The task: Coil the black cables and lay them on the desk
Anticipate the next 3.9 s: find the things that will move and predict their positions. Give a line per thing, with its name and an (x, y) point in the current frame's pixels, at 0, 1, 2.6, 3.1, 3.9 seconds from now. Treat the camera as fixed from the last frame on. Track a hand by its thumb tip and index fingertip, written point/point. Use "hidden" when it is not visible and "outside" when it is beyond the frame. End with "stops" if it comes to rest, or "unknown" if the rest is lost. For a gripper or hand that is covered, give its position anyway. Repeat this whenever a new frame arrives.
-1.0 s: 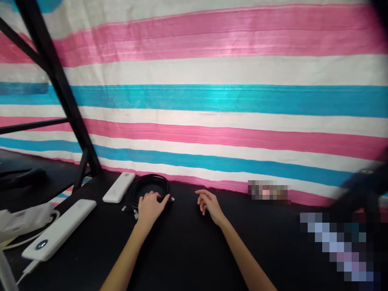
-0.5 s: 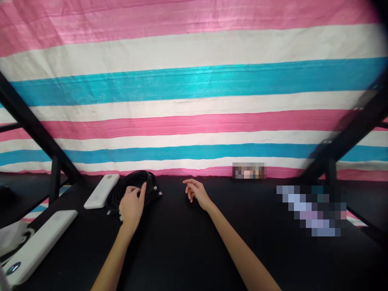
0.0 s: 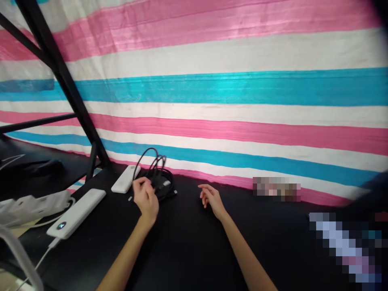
black cable: (150, 171) (183, 215) (198, 222) (185, 196) (188, 204)
left hand: (149, 184)/(156, 187) (182, 196)/(181, 189) unknown
right hand: (202, 188)/(199, 187) (197, 202)/(196, 195) (228, 219)/(221, 208) (199, 220)/(202, 208) (202, 216)/(206, 201)

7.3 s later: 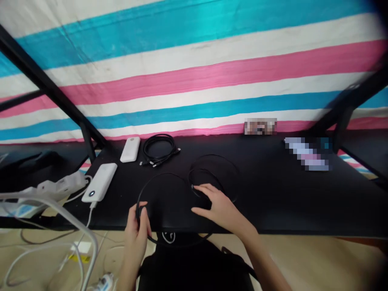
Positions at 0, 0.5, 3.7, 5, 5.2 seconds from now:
black cable: (194, 194) (194, 195) (219, 201) stops
left hand: (147, 209)/(146, 203) (143, 214)/(140, 205) (190, 189)/(186, 199) (204, 190)/(200, 179) (203, 186)/(201, 176)
right hand: (198, 206)/(193, 188) (224, 186)/(215, 183) (229, 195)/(224, 189) (234, 181)/(225, 175) (229, 180)/(221, 174)

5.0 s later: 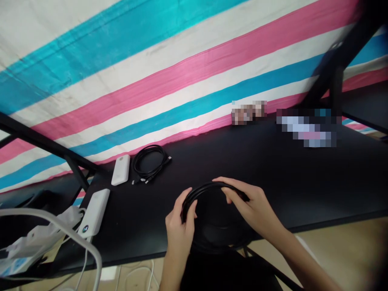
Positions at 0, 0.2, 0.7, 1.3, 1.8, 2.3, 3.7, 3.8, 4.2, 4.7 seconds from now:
black cable: (215, 212) (213, 210) (200, 195) (199, 214) (199, 222) (210, 217) (193, 152) (194, 151) (196, 151) (193, 153)
left hand: (194, 203)/(189, 190) (191, 199)/(189, 187) (173, 194)/(175, 193) (192, 203)/(197, 196) (183, 224)/(176, 217) (194, 224)/(179, 210) (202, 206)/(203, 192) (200, 206)/(201, 192) (197, 205)/(198, 194) (192, 192)/(192, 181)
right hand: (223, 187)/(214, 180) (218, 187)/(210, 180) (223, 181)/(240, 204) (231, 229)/(248, 250) (217, 212)/(221, 226) (226, 201)/(229, 208) (208, 146)/(207, 146) (209, 145)/(207, 145) (212, 142)/(213, 136) (208, 148)/(206, 138)

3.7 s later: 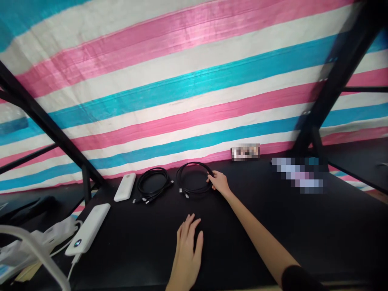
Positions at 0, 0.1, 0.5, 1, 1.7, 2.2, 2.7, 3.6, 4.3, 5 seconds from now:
black cable: (153, 184) (153, 184) (153, 184) (153, 184) (153, 184) (153, 184) (153, 184) (150, 180) (129, 180) (155, 173)
left hand: (198, 233)/(200, 220) (196, 233)/(197, 219) (192, 232)/(194, 221) (189, 217)/(190, 206) (185, 186)/(180, 176) (180, 178)/(176, 171) (164, 184)/(164, 187) (158, 179)/(157, 178) (138, 181)/(137, 180) (162, 188)/(159, 180)
right hand: (209, 175)/(207, 175) (209, 175)/(207, 174) (212, 172)/(213, 167) (208, 177)/(207, 168) (209, 179)/(206, 168) (208, 173)/(210, 165) (212, 172)/(211, 169) (211, 173)/(209, 171) (211, 173)/(209, 171) (202, 168)/(193, 172)

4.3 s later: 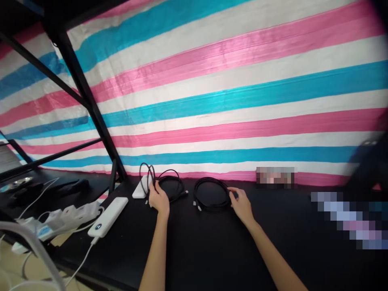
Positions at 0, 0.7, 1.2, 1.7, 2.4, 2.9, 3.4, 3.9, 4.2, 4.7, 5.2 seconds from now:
black cable: (149, 179) (175, 179) (201, 238) (228, 282) (274, 289) (260, 260) (264, 270) (248, 266) (232, 263) (220, 262) (248, 285)
left hand: (157, 182)/(156, 181) (180, 194)/(178, 186) (206, 270)/(209, 255) unknown
right hand: (231, 192)/(228, 189) (222, 184)/(211, 186) (207, 210)/(199, 201) (251, 280)/(242, 279) (335, 281)/(340, 290) outside (362, 257)/outside (337, 250)/(353, 236) (305, 248)/(303, 233) (261, 258)/(242, 248) outside/(236, 271)

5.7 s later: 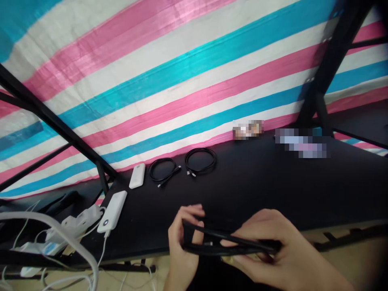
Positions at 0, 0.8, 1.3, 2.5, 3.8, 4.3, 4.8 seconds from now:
black cable: (227, 241) (222, 211) (224, 208) (182, 267) (166, 258) (199, 223) (189, 176)
left hand: (201, 221)/(200, 221) (202, 208)/(210, 219) (213, 208)/(222, 204) (156, 249)/(163, 284) (153, 266)/outside (186, 233)/(192, 250) unknown
right hand: (234, 251)/(226, 251) (250, 203)/(263, 236) (247, 227)/(255, 258) (193, 228)/(190, 226) (183, 235)/(178, 245) (207, 214)/(209, 226) (201, 169)/(198, 160)

